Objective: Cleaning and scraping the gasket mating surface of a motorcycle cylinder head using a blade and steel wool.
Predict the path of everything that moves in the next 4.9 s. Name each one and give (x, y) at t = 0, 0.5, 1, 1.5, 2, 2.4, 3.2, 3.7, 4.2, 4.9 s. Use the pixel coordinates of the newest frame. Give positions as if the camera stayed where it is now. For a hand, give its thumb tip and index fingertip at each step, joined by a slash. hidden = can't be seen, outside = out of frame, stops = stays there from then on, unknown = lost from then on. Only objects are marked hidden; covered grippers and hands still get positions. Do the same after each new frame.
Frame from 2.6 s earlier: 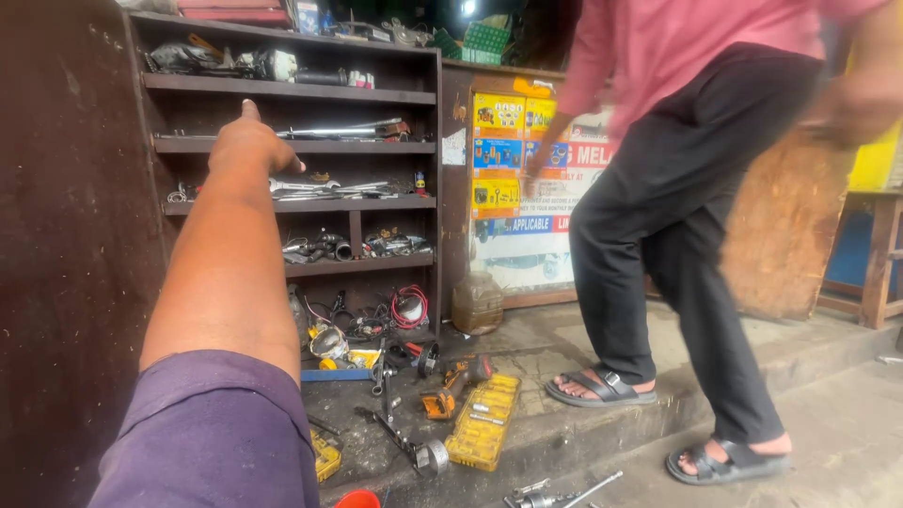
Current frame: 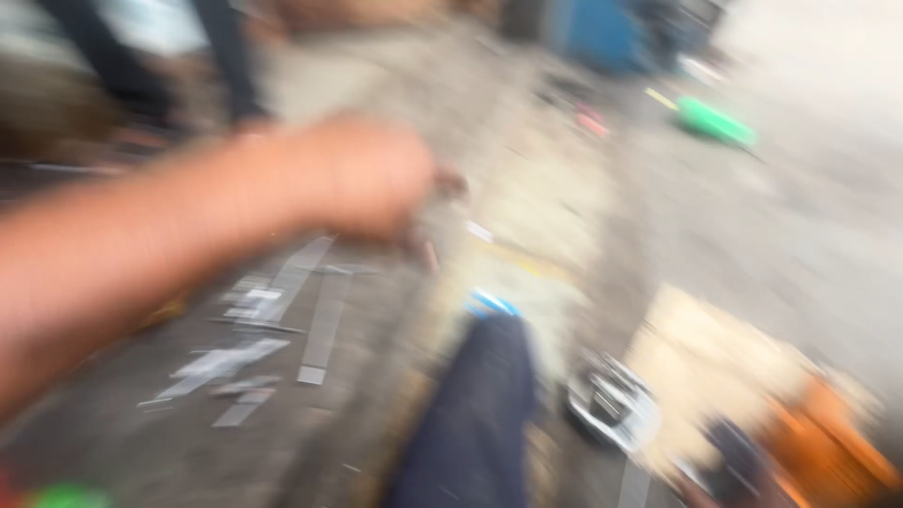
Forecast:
black intake pipe with metal flange: hidden (661, 424) (620, 350) (626, 392) (617, 427) (615, 431) (595, 371) (638, 419) (647, 437) (646, 437)
dark steel wool wad: hidden (719, 444) (639, 483) outside (657, 383) (655, 443) (584, 494) outside stops
left hand: (423, 272)/(455, 191) (673, 397)/(671, 391) (622, 337)/(629, 329) (608, 368)/(634, 361) (610, 403)/(625, 393) (621, 400)/(645, 406) (612, 353)/(604, 336) (632, 433)/(629, 377) (634, 455)/(625, 422) (648, 454)/(647, 420)
right hand: (635, 495)/(682, 460) (719, 450)/(739, 445) unknown

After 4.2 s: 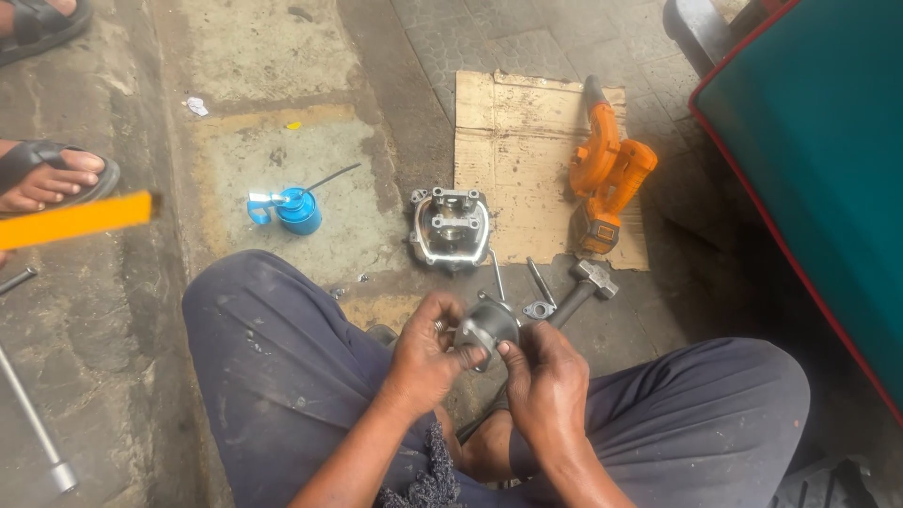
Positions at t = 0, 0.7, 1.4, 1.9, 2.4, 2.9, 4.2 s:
black intake pipe with metal flange: (488, 329) (485, 334) (452, 321) (429, 312) (477, 337) (488, 330) (484, 329)
yellow blade scraper: (73, 222) (73, 222) (73, 222) outside (616, 307) (547, 307) (534, 301)
left hand: (484, 350)/(467, 323) (492, 349)/(480, 318) (433, 294)/(446, 281) (431, 308)/(419, 295) (484, 342)/(471, 320) (492, 343)/(480, 318) (487, 335)/(474, 320)
right hand: (502, 344)/(521, 342) (476, 374)/(498, 364) (249, 262)/(248, 282) outside (570, 310)/(571, 296) (531, 309)/(531, 302) (523, 301)/(523, 295)

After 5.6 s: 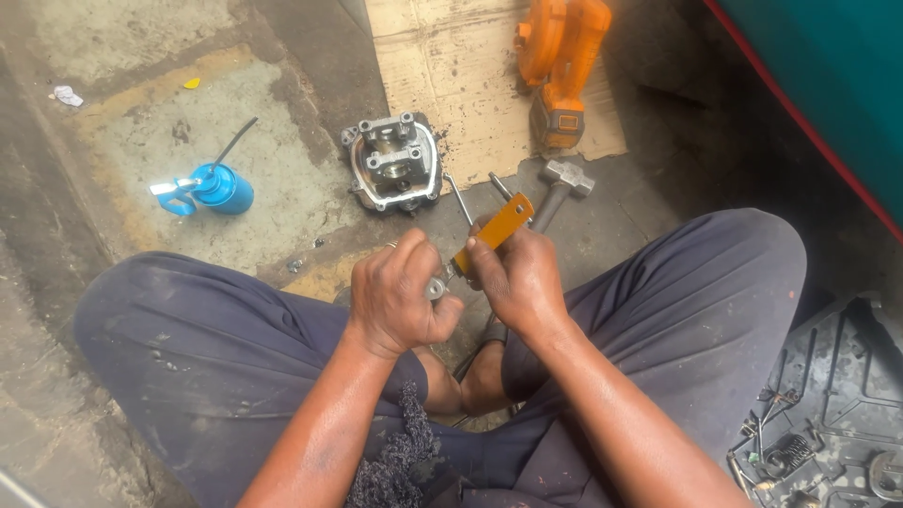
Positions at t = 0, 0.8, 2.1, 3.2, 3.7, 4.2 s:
black intake pipe with metal flange: (439, 284) (439, 282) (432, 269) stops
yellow blade scraper: (492, 233) (485, 237) (510, 287) (502, 282) (510, 280) (512, 282)
left hand: (444, 289)/(423, 276) (445, 287)/(425, 277) (442, 272)/(420, 259) stops
right hand: (471, 242)/(471, 236) (467, 249)/(466, 242) (478, 278)/(486, 262) (472, 267)/(476, 254) (481, 265)/(482, 251) (480, 267)/(480, 256)

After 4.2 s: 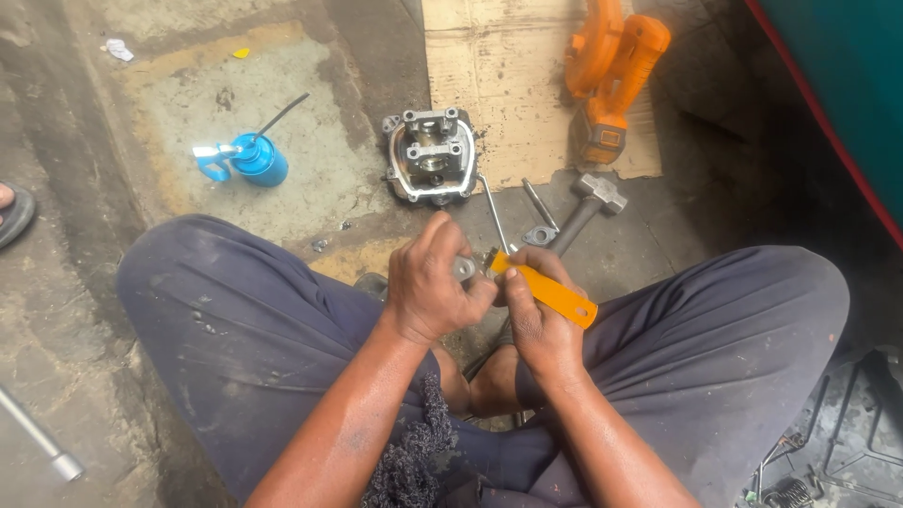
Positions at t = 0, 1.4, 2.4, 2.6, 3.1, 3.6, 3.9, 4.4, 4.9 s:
black intake pipe with metal flange: (468, 268) (449, 258) (418, 252) (424, 254) (428, 248) (431, 252) (436, 254) (443, 257) (448, 270)
yellow blade scraper: (542, 289) (552, 285) (487, 255) (484, 263) (482, 251) (499, 232) (496, 227) (507, 223) (496, 225)
left hand: (475, 271)/(460, 255) (453, 248)/(429, 252) (414, 228)/(411, 229) (417, 229)/(409, 231) (433, 241)/(413, 241) (454, 253)/(419, 246) (458, 259)/(423, 248) (469, 269)/(432, 250) (475, 276)/(438, 256)
right hand: (512, 271)/(512, 260) (516, 273)/(515, 255) (466, 250)/(460, 234) (472, 254)/(470, 239) (462, 248)/(461, 236) (471, 241)/(468, 233) (470, 238)/(470, 234) (479, 237)/(480, 233) (475, 240)/(477, 237)

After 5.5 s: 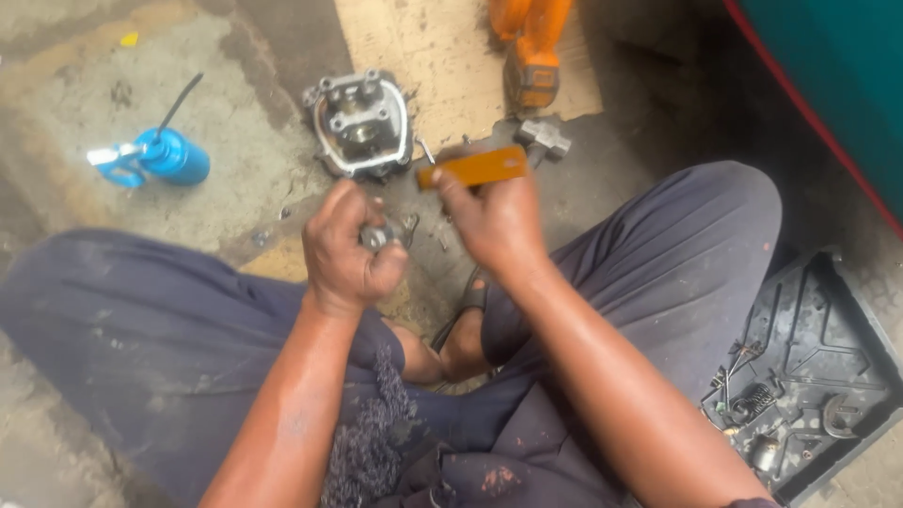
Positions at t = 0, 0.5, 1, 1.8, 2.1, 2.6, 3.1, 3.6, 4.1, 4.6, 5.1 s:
black intake pipe with metal flange: (385, 234) (376, 220) (380, 231) (375, 234) (381, 238) (390, 255) (388, 262) (390, 264) (390, 277) (387, 268) (389, 269)
yellow blade scraper: (473, 169) (464, 226) (447, 235) (418, 252) (426, 242) (484, 205) (456, 219) (484, 180) (493, 200) (474, 212) (463, 203)
left hand: (405, 237)/(373, 230) (363, 204)/(351, 212) (350, 199)/(354, 214) (348, 201)/(354, 218) (353, 204)/(359, 222) (363, 215)/(362, 236) (367, 219)/(370, 234) (372, 228)/(370, 244) stops
right hand: (432, 189)/(435, 178) (428, 225)/(427, 206) (416, 236)/(407, 223) (418, 236)/(395, 220) (434, 236)/(405, 215) (449, 212)/(445, 196) (436, 224)/(435, 212) (445, 217)/(443, 206) (444, 226)/(443, 210) (433, 232)/(429, 217) (424, 236)/(417, 221)

